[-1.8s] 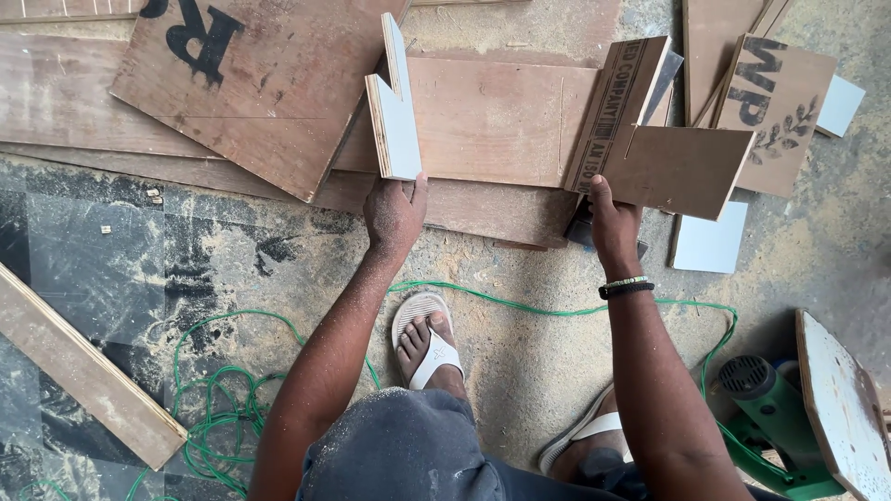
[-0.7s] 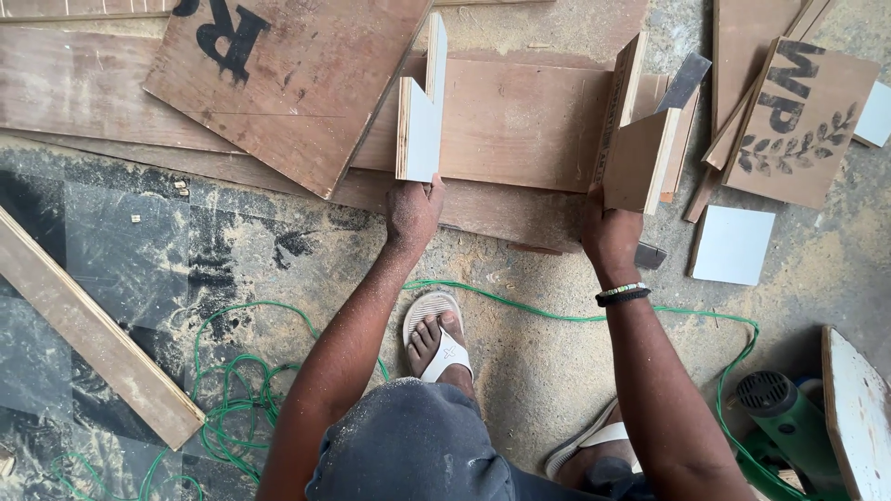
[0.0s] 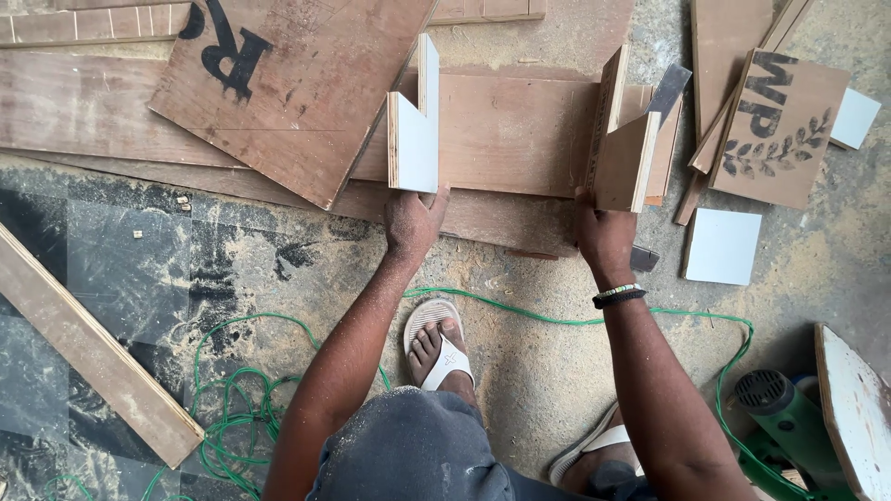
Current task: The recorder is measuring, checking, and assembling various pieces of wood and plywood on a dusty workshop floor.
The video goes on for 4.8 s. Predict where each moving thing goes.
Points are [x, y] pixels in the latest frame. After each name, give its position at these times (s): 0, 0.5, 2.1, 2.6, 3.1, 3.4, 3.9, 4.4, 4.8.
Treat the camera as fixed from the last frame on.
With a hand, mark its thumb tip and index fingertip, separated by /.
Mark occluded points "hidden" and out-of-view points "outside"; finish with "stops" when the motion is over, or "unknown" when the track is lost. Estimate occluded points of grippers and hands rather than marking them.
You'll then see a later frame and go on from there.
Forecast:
L-shaped plywood piece with white laminate face: [415, 128] [410, 130] [564, 83] [610, 123] [515, 251] [546, 242] [600, 228] [586, 176] [585, 175]
L-shaped plywood piece with printed brown face and white back: [621, 142] [633, 142] [540, 93] [570, 126] [487, 242] [459, 302] [562, 224] [568, 176] [565, 175]
left hand: [446, 187]/[427, 184] [441, 182]/[424, 176] [264, 393]/[228, 411] unknown
right hand: [582, 192]/[590, 199] [592, 193]/[628, 174] [518, 122]/[540, 108] [524, 150]/[540, 147] [462, 254]/[487, 246] [423, 279]/[460, 257] [514, 250]/[537, 233] [540, 209]/[564, 201] [552, 218]/[560, 190]

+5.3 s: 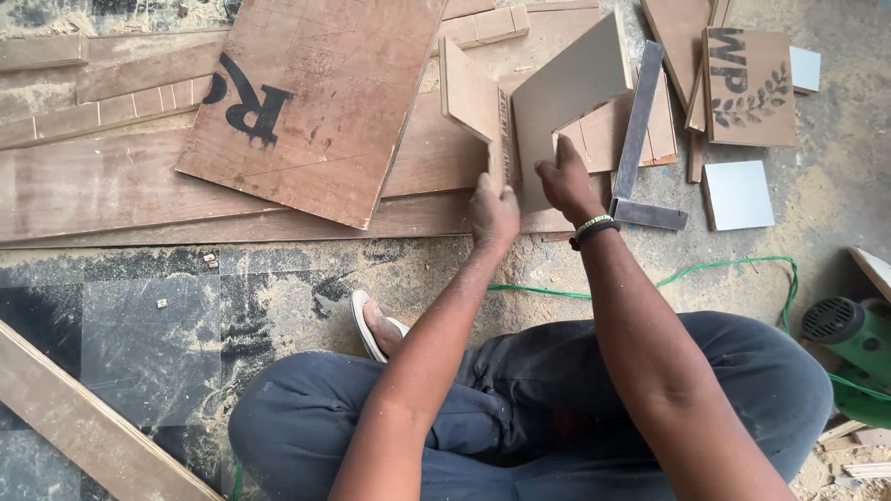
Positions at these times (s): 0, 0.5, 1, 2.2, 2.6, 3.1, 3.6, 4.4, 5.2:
L-shaped plywood piece with white laminate face: [564, 100] [577, 78] [586, 78] [593, 87] [592, 90] [590, 91] [582, 88] [594, 85] [598, 88]
L-shaped plywood piece with printed brown face and white back: [480, 111] [433, 94] [416, 94] [400, 99] [399, 110] [395, 109] [393, 112] [393, 106] [377, 103]
left hand: [507, 186]/[495, 182] [445, 179]/[425, 155] [440, 181]/[415, 158] [424, 188]/[401, 164] [419, 192]/[388, 169] [421, 195]/[412, 198] [419, 194]/[410, 195] [420, 194]/[412, 196] [394, 187]/[381, 189]
right hand: [538, 162]/[551, 139] [567, 155]/[571, 126] [579, 154]/[584, 130] [577, 154]/[588, 123] [580, 163]/[589, 121] [576, 170]/[592, 119] [571, 173]/[582, 126] [579, 169]/[587, 129] [582, 174]/[588, 131]

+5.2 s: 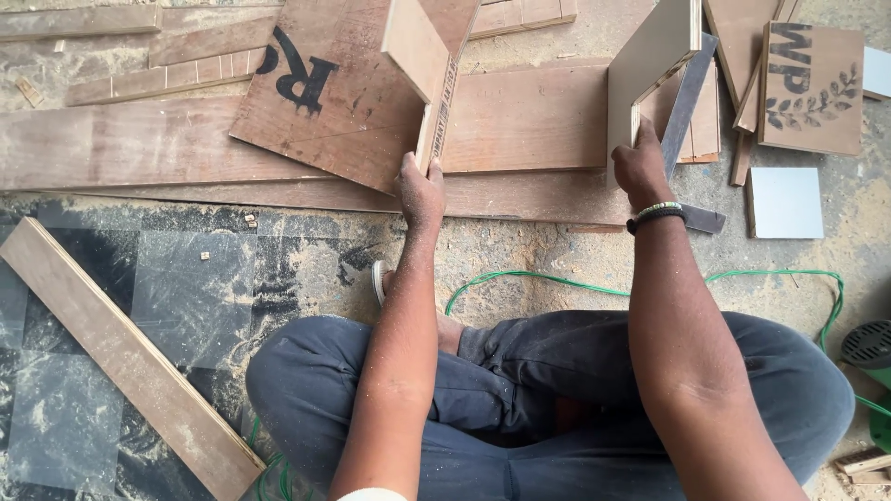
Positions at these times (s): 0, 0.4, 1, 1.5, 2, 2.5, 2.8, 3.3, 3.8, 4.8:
L-shaped plywood piece with white laminate face: [646, 67] [650, 68] [655, 58] [659, 48] [659, 55] [656, 55] [655, 54] [650, 49] [651, 50] [591, 133]
L-shaped plywood piece with printed brown face and white back: [426, 77] [421, 95] [433, 110] [472, 76] [467, 76] [454, 72] [464, 74] [463, 75] [463, 74] [450, 83]
left hand: [435, 158]/[422, 160] [445, 167]/[439, 168] [459, 160]/[457, 171] [472, 152]/[460, 150] [472, 162]/[458, 162] [470, 165]/[454, 169] [469, 166]/[455, 167] [466, 165]/[455, 169] [467, 165]/[453, 164] [465, 172]/[446, 167]
right hand: [623, 154]/[633, 112] [624, 153]/[629, 120] [630, 144]/[637, 115] [633, 140]/[642, 112] [633, 142]/[640, 112] [630, 146]/[639, 114] [627, 145]/[636, 113] [625, 145]/[632, 113] [625, 145]/[633, 116] [561, 195]/[572, 195]

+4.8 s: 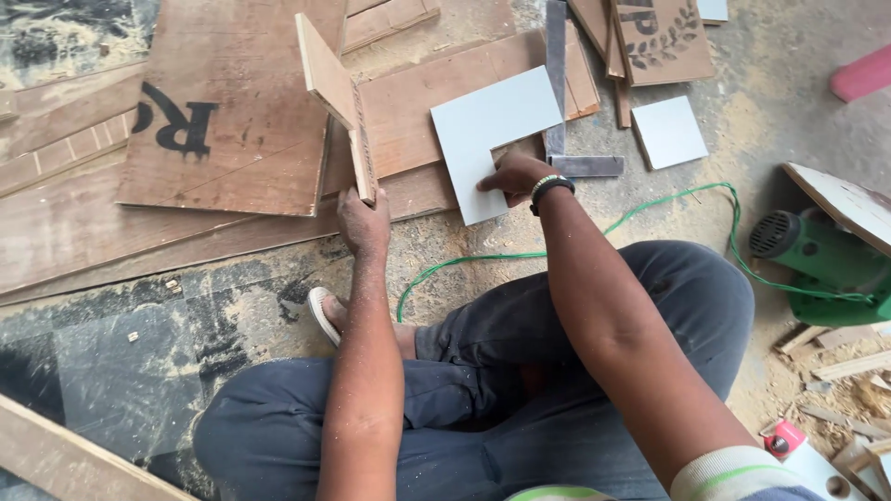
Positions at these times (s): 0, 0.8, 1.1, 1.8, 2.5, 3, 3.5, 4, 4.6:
L-shaped plywood piece with white laminate face: [490, 125] [485, 131] [485, 131] [485, 129] [484, 125] [489, 69] [499, 63] [502, 68] [485, 60]
L-shaped plywood piece with printed brown face and white back: [343, 109] [333, 108] [357, 101] [363, 103] [361, 102] [343, 100] [340, 101] [336, 108] [330, 108]
left hand: [382, 190]/[363, 190] [368, 183]/[346, 175] [371, 186]/[352, 173] [372, 184]/[354, 170] [371, 184]/[352, 171] [369, 181]/[349, 171] [369, 182]/[348, 171] [374, 183]/[364, 184] [375, 183]/[358, 180]
right hand: [480, 189]/[490, 187] [519, 126]/[512, 143] [517, 130]/[510, 144] [517, 132]/[514, 141] [518, 117]/[511, 134] [495, 71]/[512, 65] [477, 124]/[490, 107] [481, 111]/[476, 96] [464, 115]/[474, 118]

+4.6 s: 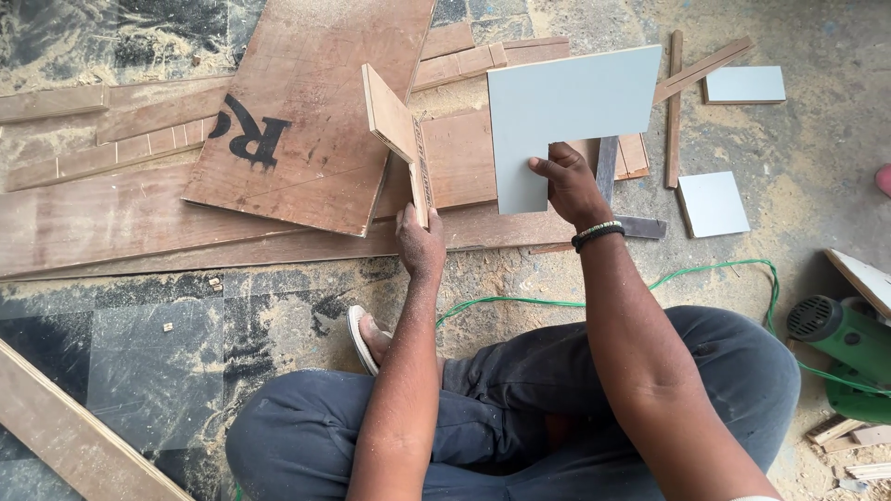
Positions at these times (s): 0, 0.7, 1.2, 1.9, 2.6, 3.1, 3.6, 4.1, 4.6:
L-shaped plywood piece with white laminate face: [560, 111] [552, 111] [553, 109] [554, 106] [482, 147] [486, 152] [469, 177] [461, 194] [453, 168]
L-shaped plywood piece with printed brown face and white back: [404, 136] [401, 135] [400, 135] [398, 131] [416, 162] [453, 146] [427, 184] [446, 198] [441, 175]
left hand: [433, 210]/[417, 205] [433, 209]/[414, 204] [431, 209]/[415, 205] [431, 209]/[417, 210] [471, 229]/[460, 229] [508, 258]/[475, 216] [471, 220]/[376, 159] [480, 206]/[405, 158] [484, 183]/[391, 142]
right hand: [531, 159]/[540, 163] [528, 161]/[531, 164] [523, 163]/[525, 158] [547, 172]/[558, 144] [484, 201]/[484, 181] [476, 214]/[490, 206] [459, 254]/[468, 244] [478, 271]/[471, 237] [479, 238]/[471, 209]

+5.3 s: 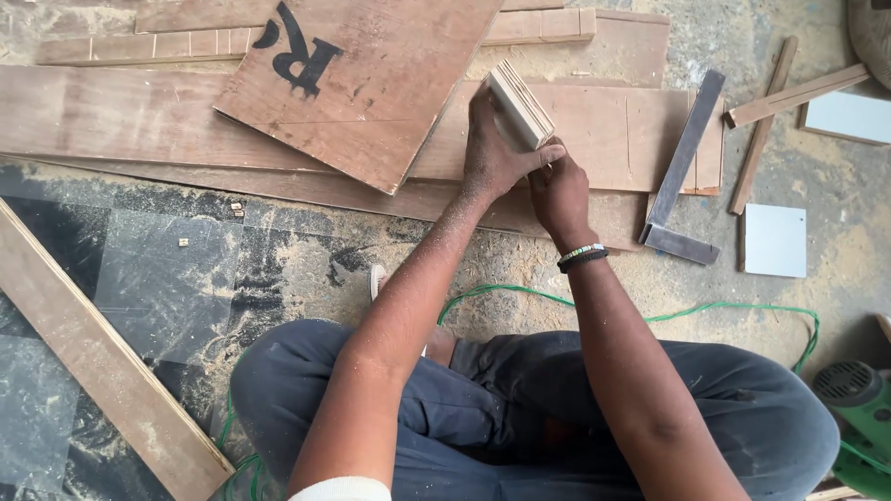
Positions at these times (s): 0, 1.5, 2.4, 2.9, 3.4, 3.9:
L-shaped plywood piece with white laminate face: [528, 114] [532, 123] [532, 126] [533, 128] [477, 102] [463, 105]
L-shaped plywood piece with printed brown face and white back: [515, 120] [519, 128] [521, 132] [520, 133] [463, 108] [449, 112]
left hand: [562, 150]/[488, 77] [564, 131]/[526, 70] [558, 123]/[522, 59] [557, 127]/[523, 60] [506, 105]/[464, 16] [492, 126]/[447, 31]
right hand: [533, 161]/[542, 149] [543, 200]/[557, 173] [555, 190]/[551, 183] [552, 192]/[531, 200] [501, 189]/[488, 193] [479, 201]/[472, 195]

